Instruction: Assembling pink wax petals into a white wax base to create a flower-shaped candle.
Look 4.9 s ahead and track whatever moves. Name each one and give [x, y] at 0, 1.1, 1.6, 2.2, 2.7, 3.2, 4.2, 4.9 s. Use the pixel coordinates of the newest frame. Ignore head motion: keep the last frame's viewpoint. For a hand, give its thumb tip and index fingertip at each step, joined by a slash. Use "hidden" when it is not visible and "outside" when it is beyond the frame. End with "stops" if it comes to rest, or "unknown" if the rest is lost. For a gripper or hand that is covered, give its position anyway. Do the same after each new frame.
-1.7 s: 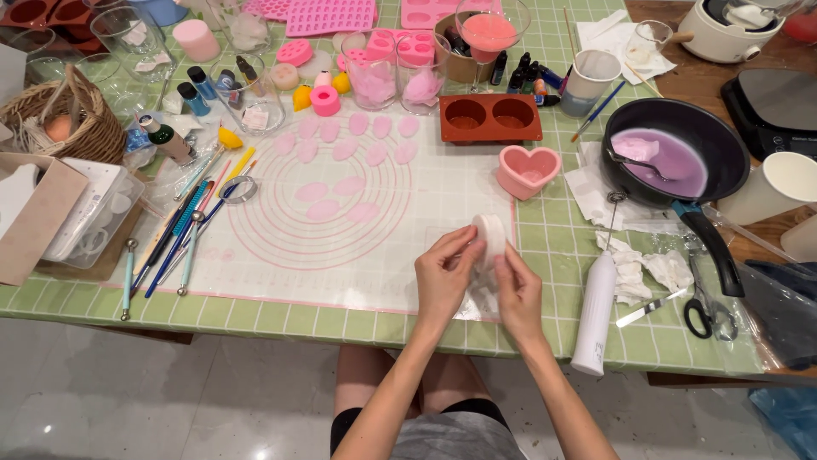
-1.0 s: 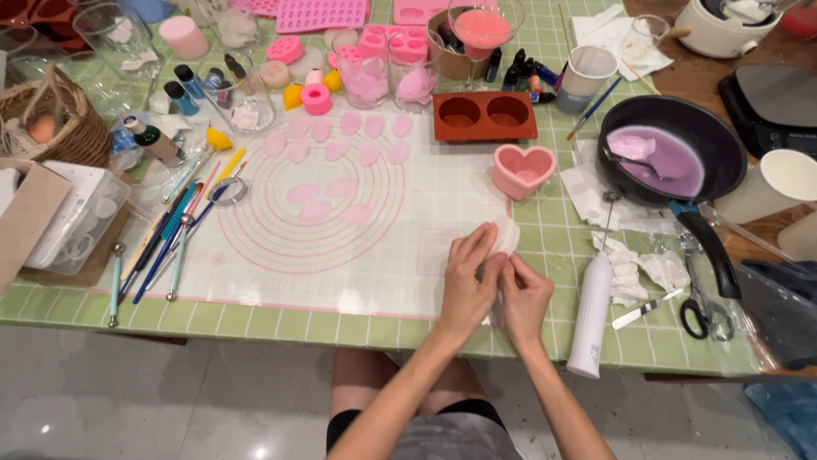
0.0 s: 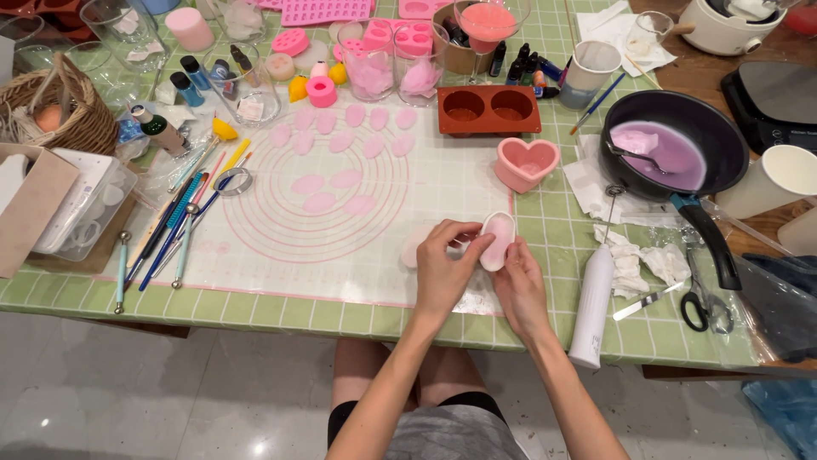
pink wax petal: [497, 241] [497, 251] [487, 248] [476, 251] [479, 260] [482, 260] [360, 177] [276, 138]
left hand: [491, 239]/[479, 228] [478, 237]/[489, 230] [478, 239]/[476, 232] [469, 238]/[472, 231] [475, 254]/[475, 246] [475, 260]/[476, 247] [367, 176]/[368, 171] [270, 160]/[268, 155]
right hand: [514, 246]/[500, 233] [520, 248]/[504, 257] [507, 250]/[503, 243] [517, 253]/[513, 232] [494, 260]/[493, 247] [487, 261]/[487, 246] [493, 262]/[498, 239] [490, 261]/[493, 240]

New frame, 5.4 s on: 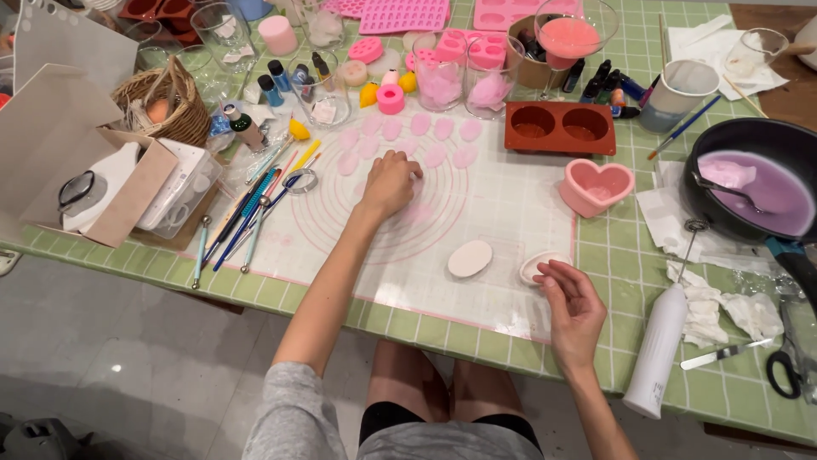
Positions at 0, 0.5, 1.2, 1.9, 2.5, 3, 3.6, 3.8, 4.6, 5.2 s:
white hollow petal mold base: [539, 267] [539, 267] [549, 274] [535, 306] stops
left hand: [405, 185]/[417, 178] [410, 178]/[418, 177] [412, 185]/[411, 183] [519, 272]/[519, 271] [542, 283]/[535, 282] [534, 285]/[529, 277] [528, 280]/[526, 277] [532, 282]/[527, 278] [524, 274]/[530, 272] [532, 278]/[530, 269]
right hand: [549, 282]/[551, 264] [550, 283]/[552, 266] [518, 290]/[579, 249] [525, 338]/[565, 263] [525, 335]/[557, 274] [530, 327]/[554, 278] [532, 325]/[549, 300] [532, 326]/[545, 304] [525, 328]/[540, 302] [521, 330]/[533, 305]

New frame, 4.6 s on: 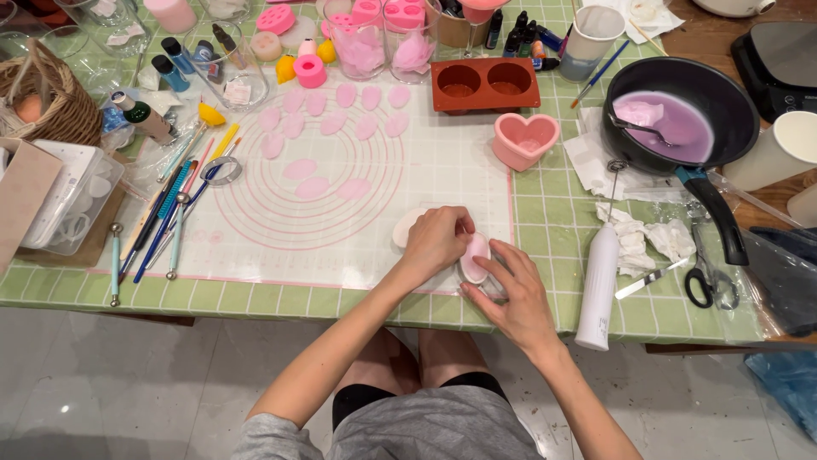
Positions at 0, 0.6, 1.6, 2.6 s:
left hand: [461, 236]/[467, 233] [469, 238]/[466, 230] [347, 199]/[364, 180] [350, 184]/[363, 167]
right hand: [467, 288]/[479, 260] [464, 290]/[472, 264] [452, 278]/[462, 241] [421, 249]/[426, 216]

